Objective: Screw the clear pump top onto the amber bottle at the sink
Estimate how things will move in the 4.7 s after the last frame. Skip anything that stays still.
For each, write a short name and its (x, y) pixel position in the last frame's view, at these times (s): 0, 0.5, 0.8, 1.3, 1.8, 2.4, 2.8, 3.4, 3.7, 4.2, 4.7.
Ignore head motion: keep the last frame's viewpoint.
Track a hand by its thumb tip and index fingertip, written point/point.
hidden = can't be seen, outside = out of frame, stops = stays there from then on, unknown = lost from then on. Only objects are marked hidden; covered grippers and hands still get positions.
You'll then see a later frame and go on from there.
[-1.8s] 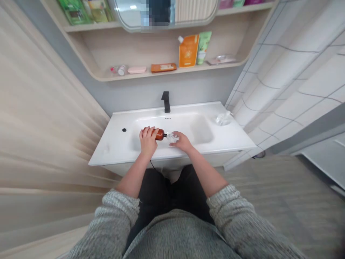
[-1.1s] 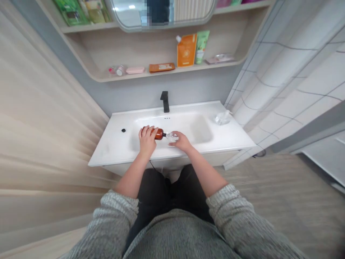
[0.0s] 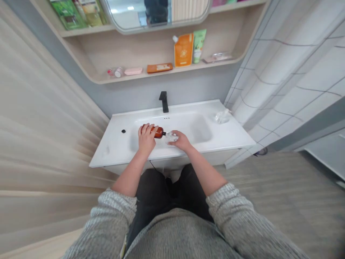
amber bottle: (155, 132) (155, 131) (155, 130) (155, 129) (155, 129) (155, 128) (155, 128) (156, 125) (157, 125) (159, 122) (162, 120)
left hand: (153, 136)/(159, 127) (153, 136)/(159, 126) (153, 134)/(160, 126) (153, 134)/(160, 125) (153, 135)/(160, 125) (153, 134)/(161, 125) (154, 134)/(162, 124) (155, 132)/(164, 124) (156, 131)/(165, 123) (158, 128)/(168, 123) (163, 126)/(171, 123)

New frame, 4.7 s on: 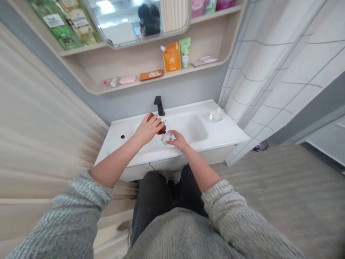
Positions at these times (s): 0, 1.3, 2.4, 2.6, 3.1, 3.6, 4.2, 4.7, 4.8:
amber bottle: (157, 123) (158, 122) (156, 125) (150, 129) (113, 141) stops
clear pump top: hidden hidden hidden hidden hidden hidden (104, 158) (118, 150) (131, 145)
left hand: (158, 128)/(166, 125) (161, 129)/(168, 126) (157, 130)/(165, 124) (150, 133)/(152, 123) (123, 143)/(111, 141) (122, 143)/(108, 141) (111, 157)/(103, 157) (124, 149)/(121, 146) (137, 143)/(135, 142)

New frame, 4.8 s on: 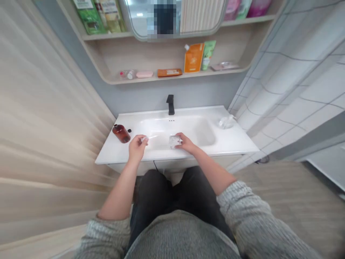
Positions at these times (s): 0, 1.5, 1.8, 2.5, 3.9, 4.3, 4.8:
clear pump top: (143, 140) (176, 134) (177, 136) (175, 135) (177, 137) stops
left hand: (147, 139)/(145, 137) (174, 139)/(177, 135) (174, 140)/(178, 138) (175, 139)/(175, 136) (175, 142)/(178, 133) (178, 141)/(179, 134) (176, 139)/(175, 138)

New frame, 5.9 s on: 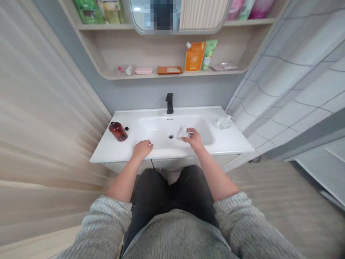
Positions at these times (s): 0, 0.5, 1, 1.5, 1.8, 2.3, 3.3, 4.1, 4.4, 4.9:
amber bottle: (119, 132) (119, 132) (119, 132) (118, 130) (133, 129) (170, 136) (177, 136) stops
clear square bottle: (183, 135) (231, 131) (228, 133) stops
clear pump top: (183, 129) (236, 128) stops
small black cap: (127, 129) (127, 129) (127, 129) (127, 129) (127, 129) (127, 129) (130, 127) (171, 130) stops
left hand: (152, 144)/(151, 145) (151, 145)/(150, 145) (151, 143)/(151, 143) (125, 129)/(103, 125) (138, 130)/(125, 122) (166, 138)/(161, 128) (134, 127)/(132, 128) (171, 130)/(170, 128) stops
right hand: (182, 137)/(187, 131) (227, 132)/(236, 131) (205, 138)/(206, 136) (181, 145)/(182, 144) (180, 146)/(180, 141) (170, 146)/(170, 133) (178, 145)/(179, 135) stops

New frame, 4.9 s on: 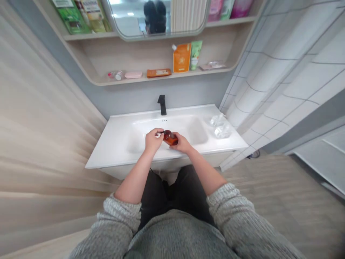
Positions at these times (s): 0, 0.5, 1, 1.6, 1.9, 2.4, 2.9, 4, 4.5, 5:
amber bottle: (170, 138) (170, 139) (169, 139) (173, 135) (175, 133) (230, 141) hidden (230, 137) (239, 135) hidden
small black cap: (163, 133) (162, 134) (162, 133) (169, 128) (175, 122) (238, 135) hidden (237, 129) (247, 128) hidden
left hand: (163, 133)/(165, 131) (163, 136)/(165, 131) (163, 137)/(165, 132) (158, 138)/(159, 134) (154, 147)/(152, 150) (154, 147)/(152, 150) (153, 147)/(152, 149) (150, 145)/(148, 152) stops
right hand: (170, 148)/(170, 135) (170, 148)/(170, 135) (170, 148)/(169, 135) (170, 145)/(172, 135) (171, 140)/(176, 133) (218, 142)/(231, 140) unknown

